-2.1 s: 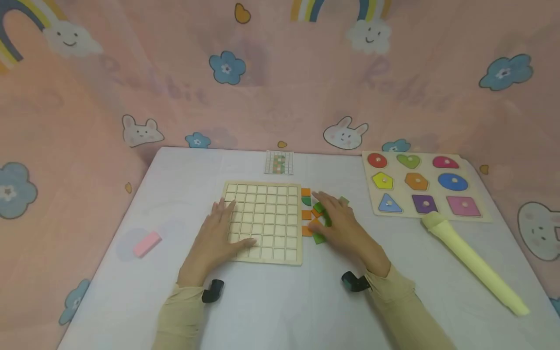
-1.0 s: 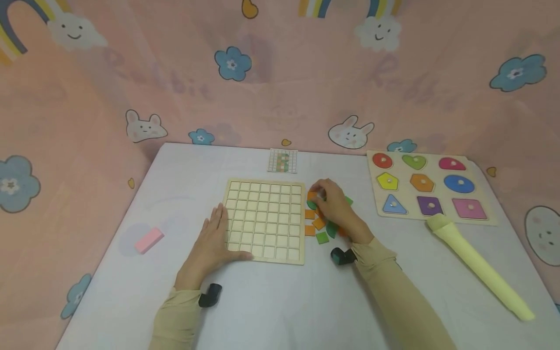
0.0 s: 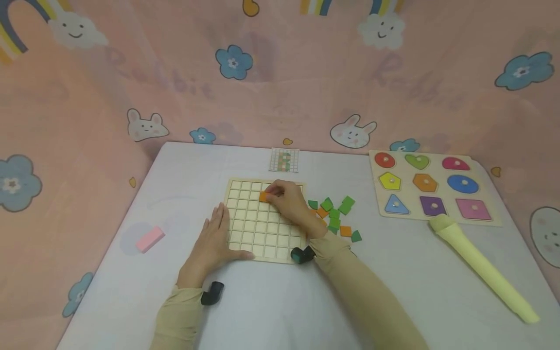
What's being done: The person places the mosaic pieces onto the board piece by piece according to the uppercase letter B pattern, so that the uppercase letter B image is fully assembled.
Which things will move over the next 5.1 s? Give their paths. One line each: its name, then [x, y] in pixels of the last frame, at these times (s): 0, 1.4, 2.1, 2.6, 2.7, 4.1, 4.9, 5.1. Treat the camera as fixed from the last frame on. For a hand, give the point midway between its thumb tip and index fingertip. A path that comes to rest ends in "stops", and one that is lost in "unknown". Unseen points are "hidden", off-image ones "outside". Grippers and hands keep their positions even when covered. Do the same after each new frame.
light green square tile: [348, 202] [348, 202] [349, 202] [355, 206] [354, 206] [279, 200] [264, 196] [264, 196]
right hand: [273, 195] [289, 195] [348, 205] [352, 207] [353, 208] [288, 198] [275, 195] [276, 195]

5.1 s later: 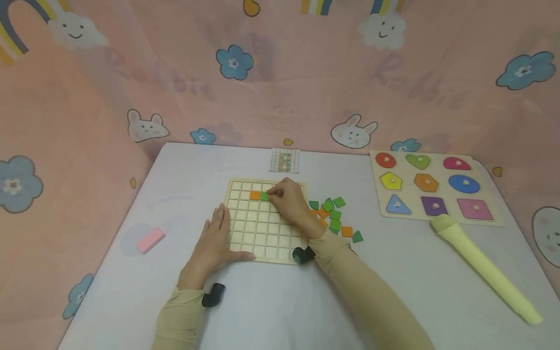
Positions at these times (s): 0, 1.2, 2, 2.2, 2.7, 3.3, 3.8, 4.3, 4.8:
dark green quarter-circle tile: [314, 204] [317, 204] [310, 198] [297, 198] [276, 198] stops
right hand: [277, 195] [324, 204] [313, 197] [303, 198] [286, 198] [285, 197] [289, 199] [311, 199] [324, 211]

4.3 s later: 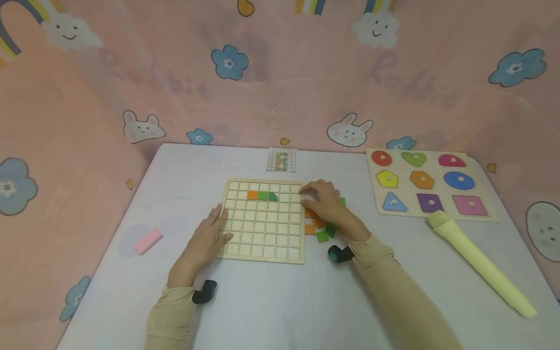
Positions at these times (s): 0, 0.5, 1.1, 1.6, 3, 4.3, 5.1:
light green square tile: [327, 205] [327, 205] [324, 204] [286, 201] [251, 204] stops
right hand: [308, 197] [321, 210] [327, 205] [290, 203] [261, 205] [323, 214] [328, 208]

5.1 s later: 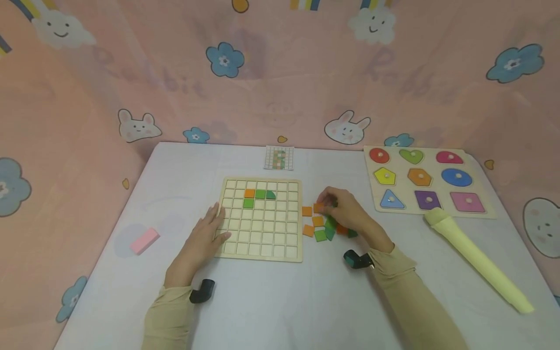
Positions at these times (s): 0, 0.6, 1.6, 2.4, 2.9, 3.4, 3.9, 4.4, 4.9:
orange square tile: [319, 208] [294, 203] [270, 204] stops
orange square tile: [318, 222] [318, 222] [318, 222] [318, 222] [315, 217] [284, 208] [252, 212] [247, 213] [247, 213]
right hand: [325, 206] [300, 201] [280, 201] [321, 208] [322, 216] [290, 207] [262, 211] [257, 211] [269, 208]

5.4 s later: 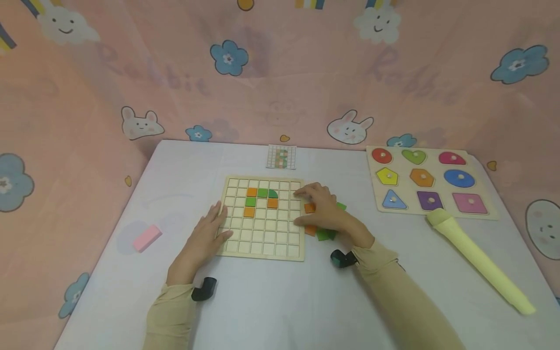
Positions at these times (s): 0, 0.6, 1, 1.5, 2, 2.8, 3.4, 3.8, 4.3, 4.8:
light green square tile: [341, 207] [341, 207] [341, 207] [315, 198] [281, 204] [260, 212] stops
right hand: [302, 207] [341, 212] [343, 209] [322, 200] [287, 204] [269, 210] [288, 205] [312, 203] [320, 208] [330, 213]

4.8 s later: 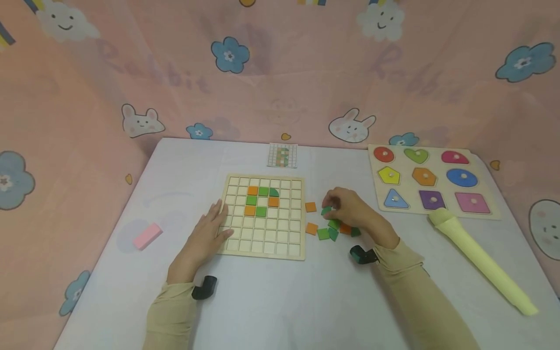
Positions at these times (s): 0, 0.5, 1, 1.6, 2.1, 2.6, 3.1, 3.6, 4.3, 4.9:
dark green quarter-circle tile: [327, 211] [318, 200] [295, 200] [275, 212] stops
right hand: [331, 212] [320, 202] [300, 199] [282, 209] [279, 209] [287, 212] [323, 215] [337, 224] [334, 217] [338, 214]

